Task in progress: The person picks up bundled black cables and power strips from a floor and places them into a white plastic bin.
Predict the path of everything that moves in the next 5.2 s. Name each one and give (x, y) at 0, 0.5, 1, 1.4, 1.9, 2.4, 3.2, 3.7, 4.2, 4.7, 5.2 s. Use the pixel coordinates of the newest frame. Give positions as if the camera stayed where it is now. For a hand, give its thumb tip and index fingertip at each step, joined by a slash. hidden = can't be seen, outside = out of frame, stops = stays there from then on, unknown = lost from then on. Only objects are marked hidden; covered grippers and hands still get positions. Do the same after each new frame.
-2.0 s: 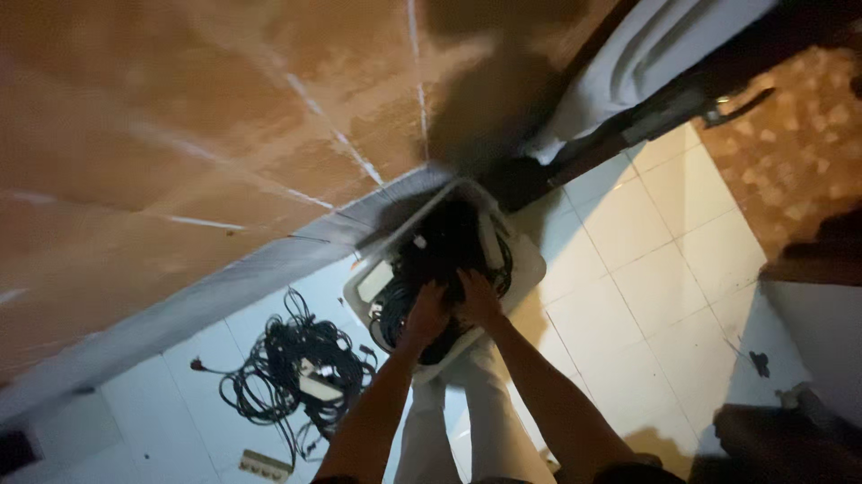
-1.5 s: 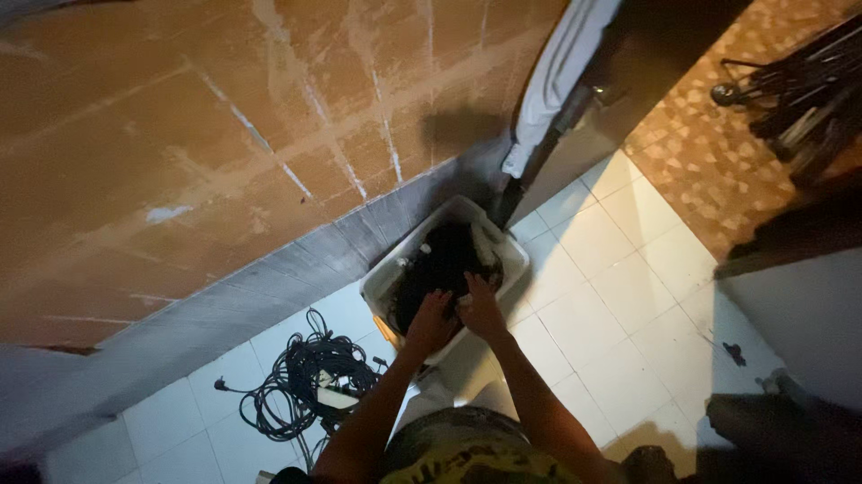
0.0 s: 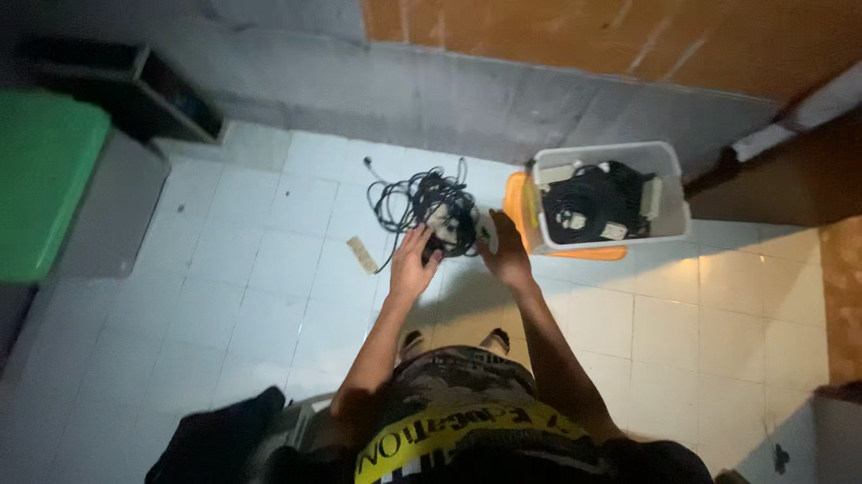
black cable coil with four-socket power strip: (395, 212) (395, 212) (395, 212) (395, 212) (395, 212) (395, 212) (371, 239) (370, 243) (366, 242) (353, 235) (359, 234)
left hand: (441, 253)/(431, 228) (387, 246)/(374, 223) (374, 237)/(363, 213) (368, 233)/(356, 211) (367, 235)/(360, 217) (379, 249)/(374, 237) (399, 248)/(392, 239) (392, 237)/(389, 243) (376, 262)/(375, 265) (362, 252)/(360, 254) (366, 236)/(364, 230)
right hand: (480, 243)/(494, 213) (397, 228)/(402, 202) (392, 229)/(395, 199) (392, 218)/(395, 191) (389, 224)/(393, 204) (399, 245)/(403, 227) (414, 246)/(419, 242) (398, 257)/(402, 259) (367, 281)/(368, 270) (366, 267)/(371, 247) (368, 235)/(361, 208)

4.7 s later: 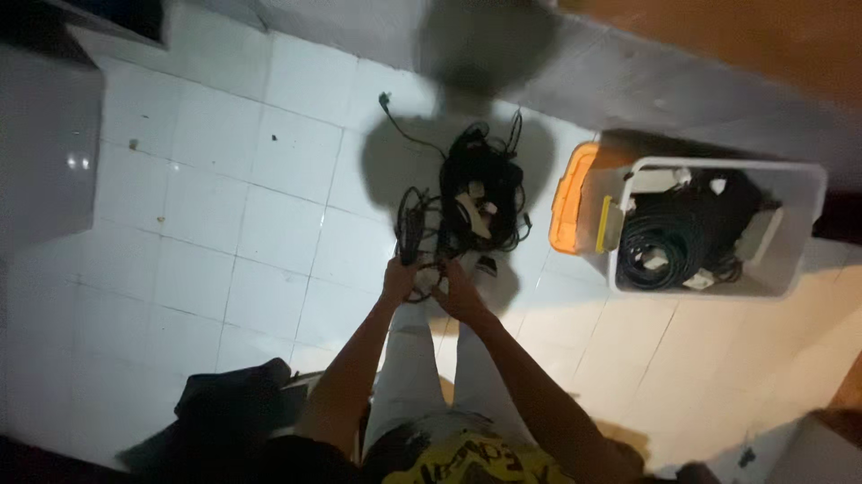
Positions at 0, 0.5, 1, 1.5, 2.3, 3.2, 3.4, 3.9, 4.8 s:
black cable coil with four-socket power strip: (415, 239) (440, 267) (465, 259) (482, 267) (498, 248) (515, 269) (517, 269) (507, 252) (509, 262)
left hand: (421, 262)/(416, 259) (448, 264)/(442, 249) (466, 244)/(461, 225) (477, 272)/(480, 248) (459, 244)/(460, 222) (521, 271)/(524, 232) (493, 284)/(483, 218) (460, 233)/(447, 215) (486, 249)/(485, 218)
right hand: (430, 290)/(438, 262) (461, 275)/(461, 240) (478, 239)/(472, 217) (488, 254)/(484, 238) (544, 228)/(539, 226) (529, 239)/(539, 234) (532, 240)/(547, 241) (541, 242)/(543, 236) (537, 262)/(545, 225)

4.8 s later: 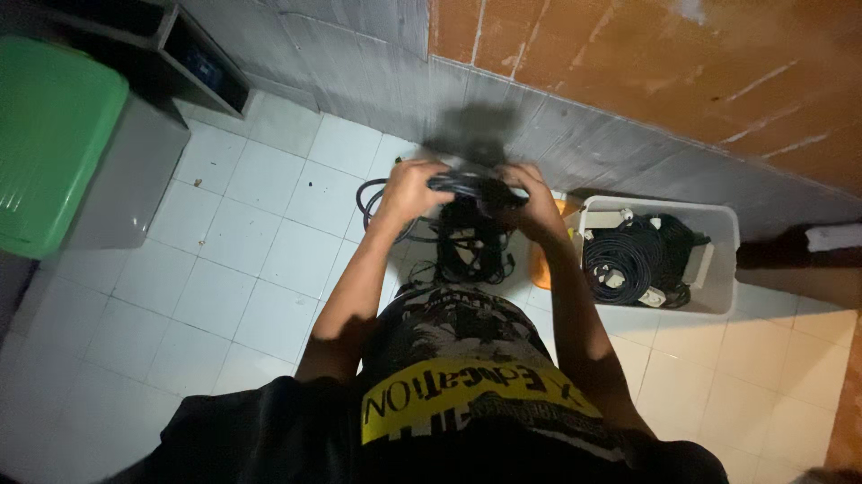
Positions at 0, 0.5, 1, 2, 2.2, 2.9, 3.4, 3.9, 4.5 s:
black cable coil with four-socket power strip: (465, 202) (460, 197) (445, 198) (457, 197) (454, 194) (455, 186) (472, 194) (490, 278) (556, 424)
left hand: (449, 195)/(448, 167) (434, 190)/(428, 165) (432, 236)/(426, 225) (423, 192)/(428, 194) (415, 175)/(433, 185) (424, 182)/(443, 172) (443, 200)/(438, 186) (483, 304)/(502, 252) (547, 425)/(553, 399)
right hand: (489, 210)/(494, 180) (487, 200)/(489, 201) (489, 201)/(489, 196) (484, 232)/(495, 221) (475, 231)/(487, 210) (448, 244)/(456, 203) (478, 223)/(481, 214) (485, 294)/(493, 284) (551, 432)/(557, 423)

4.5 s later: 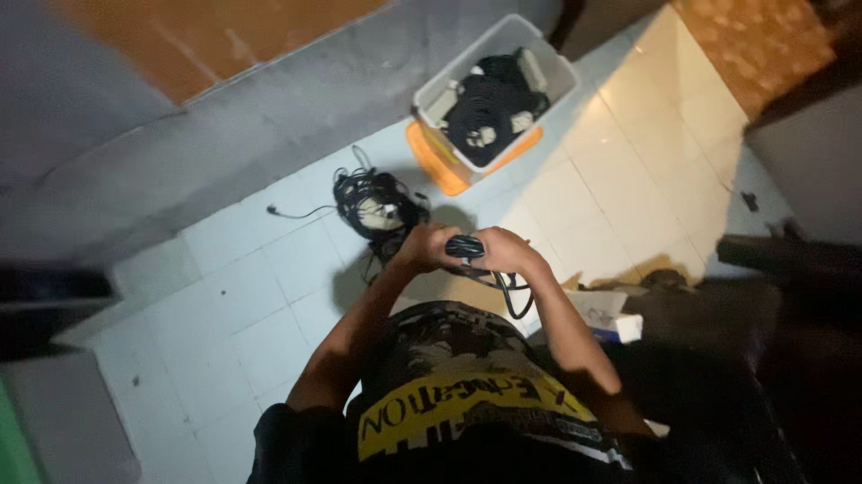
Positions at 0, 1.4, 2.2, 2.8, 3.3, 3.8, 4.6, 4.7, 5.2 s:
black cable coil with four-socket power strip: (471, 255) (572, 216) (660, 112) (686, 8) outside outside outside outside outside
left hand: (465, 263)/(454, 242) (569, 225)/(565, 203) (648, 126)/(647, 100) (666, 30)/(665, 3) (621, 8)/outside outside outside outside outside
right hand: (473, 264)/(474, 254) (565, 228)/(574, 220) (644, 129)/(658, 121) (681, 29)/(682, 13) outside outside outside outside outside

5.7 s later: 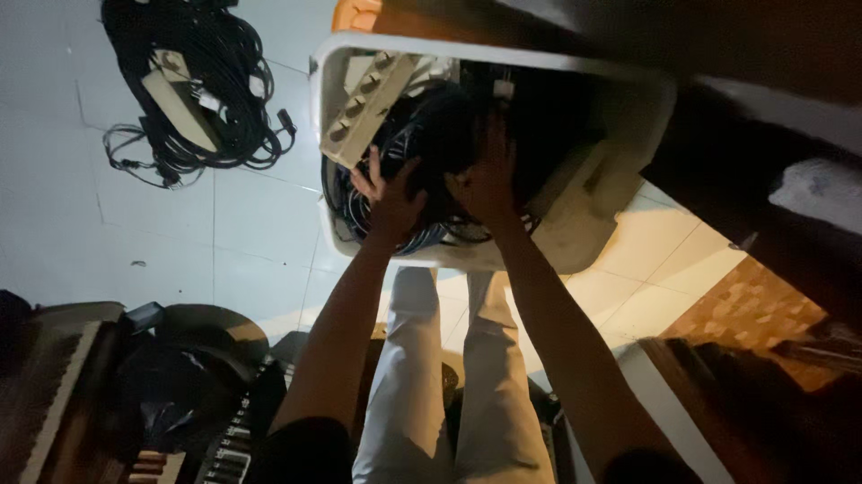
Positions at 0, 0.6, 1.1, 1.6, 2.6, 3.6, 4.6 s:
black cable coil with four-socket power strip: (420, 148) (395, 132) (406, 110) (246, 331) stops
left hand: (425, 193)/(415, 161) (424, 177)/(426, 147) (420, 185)/(402, 145) (387, 275)/(374, 224) outside outside outside
right hand: (445, 173)/(481, 118) (419, 161)/(434, 121) (418, 150)/(443, 112) (415, 252)/(450, 201) outside outside outside

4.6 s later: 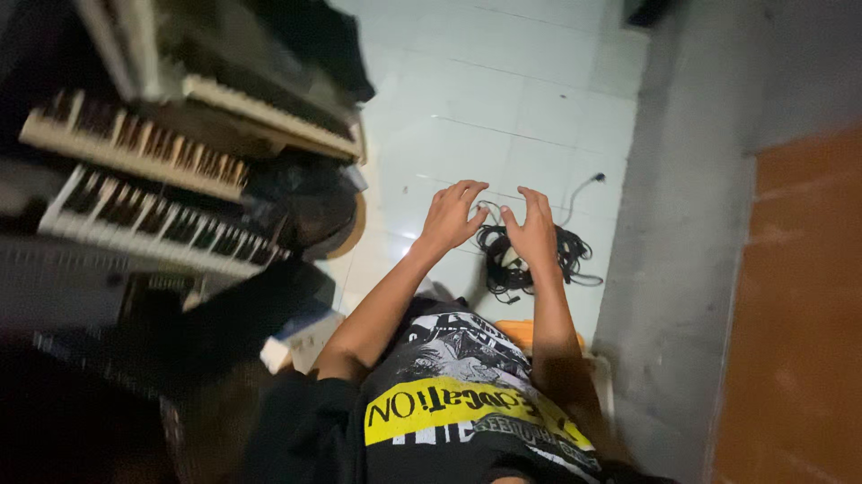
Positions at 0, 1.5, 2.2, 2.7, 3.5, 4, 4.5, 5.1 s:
black cable bundle with beige power strip: (523, 258) (523, 258) (524, 268) (525, 264) (515, 252) (530, 282) (570, 329) (516, 320)
left hand: (486, 212)/(486, 187) (530, 290)/(537, 290) (511, 286)/(516, 286) (518, 288)/(519, 281) (491, 249)/(492, 245) (500, 295)/(505, 288) (552, 299)/(585, 299) (522, 301)/(531, 301)
right hand: (506, 210)/(523, 190) (508, 300)/(519, 309) (503, 288)/(511, 299) (497, 273)/(499, 280) (486, 287)/(489, 290) (509, 287)/(526, 297) (535, 341)/(547, 332) (523, 332)/(530, 316)

